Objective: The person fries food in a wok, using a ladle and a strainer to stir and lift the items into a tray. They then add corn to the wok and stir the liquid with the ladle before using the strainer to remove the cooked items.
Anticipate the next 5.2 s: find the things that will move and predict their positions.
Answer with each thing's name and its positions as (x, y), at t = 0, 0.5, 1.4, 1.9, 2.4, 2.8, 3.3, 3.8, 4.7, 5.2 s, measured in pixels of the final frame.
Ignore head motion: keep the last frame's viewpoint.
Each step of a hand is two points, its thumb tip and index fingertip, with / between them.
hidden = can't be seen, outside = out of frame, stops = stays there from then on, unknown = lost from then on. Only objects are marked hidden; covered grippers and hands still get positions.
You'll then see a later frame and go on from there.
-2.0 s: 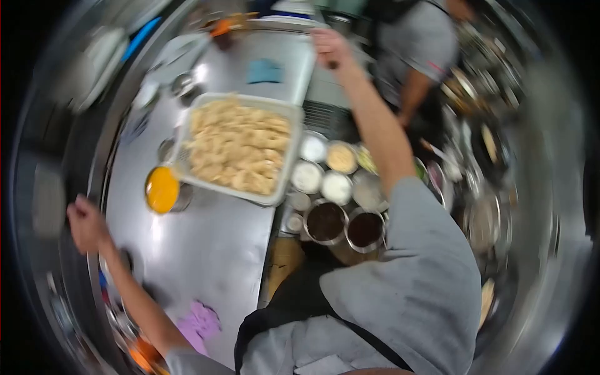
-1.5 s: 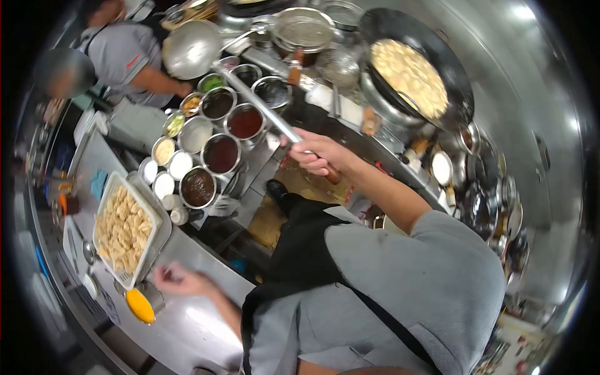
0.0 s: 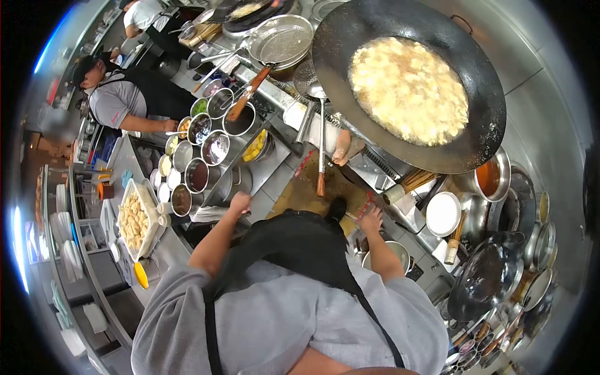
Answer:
long steel ladle with wooden grip: (322, 127) (322, 127) (335, 126) (333, 130) (313, 122) stops
perforated steel skimmer: (310, 92) (310, 92) (308, 85) (282, 73) (267, 41) outside outside (314, 7) (387, 45) (412, 71)
mesh strainer with wooden handle: (273, 56) (273, 56) (273, 56) (273, 56) (273, 56) (281, 24) (501, 105) (421, 80) (450, 66) (472, 79)
left hand: (249, 199)/(247, 203) (245, 198)/(247, 199) (302, 120)/(300, 123) (263, 115)/(258, 119) (243, 96)/(237, 100) (208, 43)/(207, 51) (256, 38)/(254, 39) (268, 52)/(266, 51) (378, 75)/(372, 72) (398, 97)/(389, 91)
right hand: (361, 216)/(375, 204) (362, 217)/(376, 205) (329, 203)/(334, 203) (324, 201)/(331, 200) (283, 113)/(277, 116) (254, 71)/(258, 70) (475, 172)/(483, 170) (408, 120)/(411, 125) (427, 139)/(434, 135) (451, 164)/(464, 159)

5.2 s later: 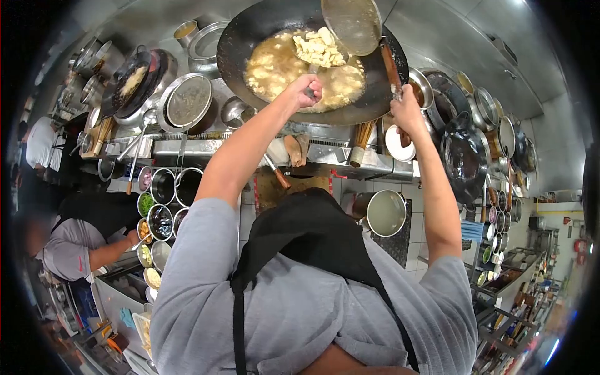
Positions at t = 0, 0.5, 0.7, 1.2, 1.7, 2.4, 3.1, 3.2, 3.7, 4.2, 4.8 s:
perforated steel skimmer: (317, 54) (309, 39) (304, 27) (276, 21) (259, 27) (307, 24) (273, 51) (274, 53) (280, 58) (290, 60) (187, 105)
mesh strainer with wooden handle: (366, 33) (407, 46) (393, 45) (309, 69) (321, 43) (346, 67) (361, 63) (357, 60) (360, 59) (323, 59) (323, 56)
left hand: (320, 80)/(312, 80) (303, 86)/(298, 86) (294, 74)/(290, 72) (258, 68)/(256, 67) (253, 79)/(245, 81) (283, 75)/(275, 72) (267, 99)/(263, 100) (268, 98)/(262, 98) (275, 102)/(269, 101) (289, 103)/(282, 103) (198, 130)/(195, 136)
right hand: (395, 102)/(401, 93) (429, 106)/(432, 99) (415, 97)/(418, 90) (338, 103)/(344, 104) (351, 96)/(360, 101) (367, 111)/(372, 113) (385, 113)/(388, 117) (385, 107)/(389, 110) (389, 115)/(385, 107) (366, 122)/(364, 118) (360, 119)/(354, 114)

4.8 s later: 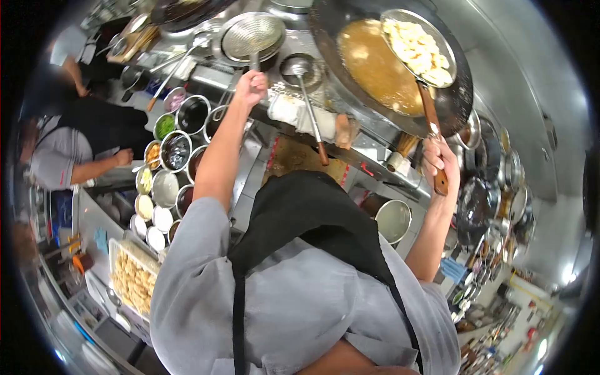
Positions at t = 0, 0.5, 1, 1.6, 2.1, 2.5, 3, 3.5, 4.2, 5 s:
long steel ladle with wooden grip: (307, 103) (309, 102) (317, 92) (425, 111) (414, 169) (288, 346) outside (229, 373) outside (359, 224)
mesh strainer with wooden handle: (421, 66) (426, 63) (450, 69) (456, 81) (458, 129) (296, 294) (186, 364) (132, 313) (130, 336) (479, 89)
left hand: (259, 71)/(254, 76) (327, 130)/(322, 136) (304, 170)/(314, 191) (412, 126)/(416, 142) (398, 186)/(398, 207) (292, 347)/(304, 358) (245, 370)/(255, 372) (253, 365)/(262, 366) (274, 370)/(284, 372) (314, 276)/(325, 295)
right hand: (437, 140)/(434, 133) (446, 137)/(443, 129) (465, 141)/(462, 131) (465, 154)/(463, 145) (472, 196)/(471, 199) (405, 311)/(394, 292) (221, 342)/(219, 341) (172, 287)/(159, 284) (169, 315)/(169, 314) (471, 153)/(472, 153)

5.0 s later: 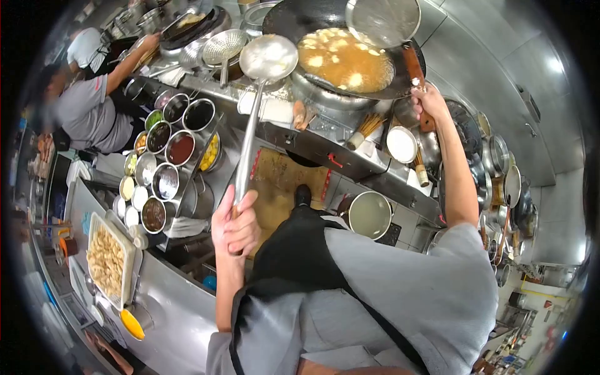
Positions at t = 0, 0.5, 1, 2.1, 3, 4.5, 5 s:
long steel ladle with wooden grip: (255, 112) (267, 49) (239, 35) (260, 32) (244, 30) (250, 89) (250, 89)
mesh strainer with wooden handle: (392, 28) (356, 46) (338, 42) (389, 82) (334, 60) (336, 31) (350, 32)
left hand: (228, 190)/(236, 210) (241, 115)/(251, 128) (222, 63)/(224, 70) (240, 46)/(238, 54) (230, 58)/(228, 66) (232, 97)/(232, 100) (238, 61)/(239, 67)
right hand: (411, 91)/(412, 92) (374, 76)/(379, 78) (346, 63)/(347, 64) (417, 109)/(420, 111) (357, 94)/(353, 96) (322, 58)/(317, 57) (338, 63)/(331, 60)

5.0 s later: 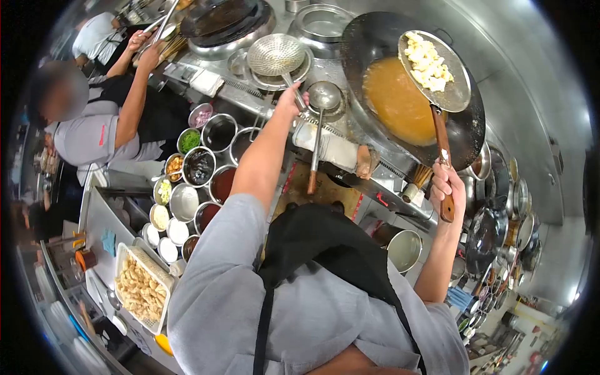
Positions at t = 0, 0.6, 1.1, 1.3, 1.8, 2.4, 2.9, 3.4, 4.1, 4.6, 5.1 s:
long steel ladle with wooden grip: (320, 127) (320, 127) (320, 127) (320, 127) (320, 127) (341, 117) (362, 133) (308, 222) (140, 283) (149, 281) (130, 290)
perforated steel skimmer: (279, 61) (417, 72) (422, 80) (423, 73) (386, 52) (323, 35) (331, 72) (237, 246) (130, 313) (120, 309) (137, 347)
mesh strainer with wooden handle: (435, 86) (459, 80) (481, 95) (469, 110) (427, 110) (428, 117) stops
left hand: (299, 84)/(300, 92) (411, 104)/(406, 104) (411, 115)/(406, 112) (405, 117)/(401, 116) (376, 101)/(368, 100) (316, 91)/(310, 92) (331, 154)/(327, 157) (294, 314)/(287, 305) (172, 330)/(170, 328) (165, 324)/(163, 326) (178, 348)/(177, 349)
right hand: (447, 167)/(441, 159) (460, 170)/(464, 161) (477, 182)/(482, 177) (468, 182)/(471, 177) (427, 175)/(438, 172) (341, 170)/(346, 171) (371, 175)/(367, 170) (373, 254)/(356, 239) (183, 306)/(177, 293) (188, 300)/(180, 289) (180, 305)/(175, 300)

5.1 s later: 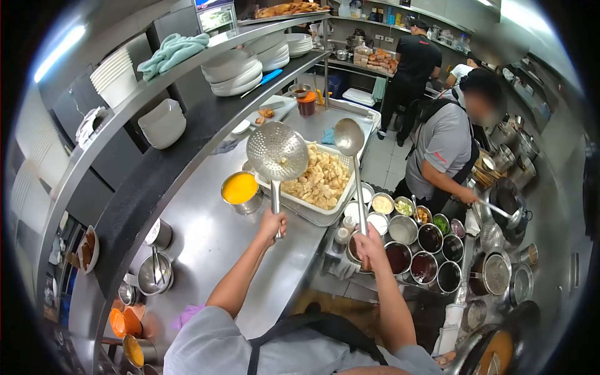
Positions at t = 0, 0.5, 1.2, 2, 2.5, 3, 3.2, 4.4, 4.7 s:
long steel ladle with wooden grip: (357, 178) (461, 311) (465, 330) (459, 332) stops
perforated steel skimmer: (277, 159) (446, 302) (471, 317) stops
white plastic basket tray of fried pieces: (314, 178) (314, 178) (314, 178) (306, 170) (305, 148) (322, 157) stops
left hand: (285, 216)/(282, 215) (408, 330)/(407, 325) (449, 333)/(445, 335) (298, 189)/(297, 192) (298, 172)/(290, 169) (450, 326)/(457, 326) (475, 374)/outside (365, 315)/(367, 311) (312, 304)/(311, 304)
right hand: (358, 236)/(358, 230) (423, 367)/(425, 366) (435, 349)/(438, 351) (332, 199)/(335, 198) (399, 251)/(399, 249) outside outside outside outside

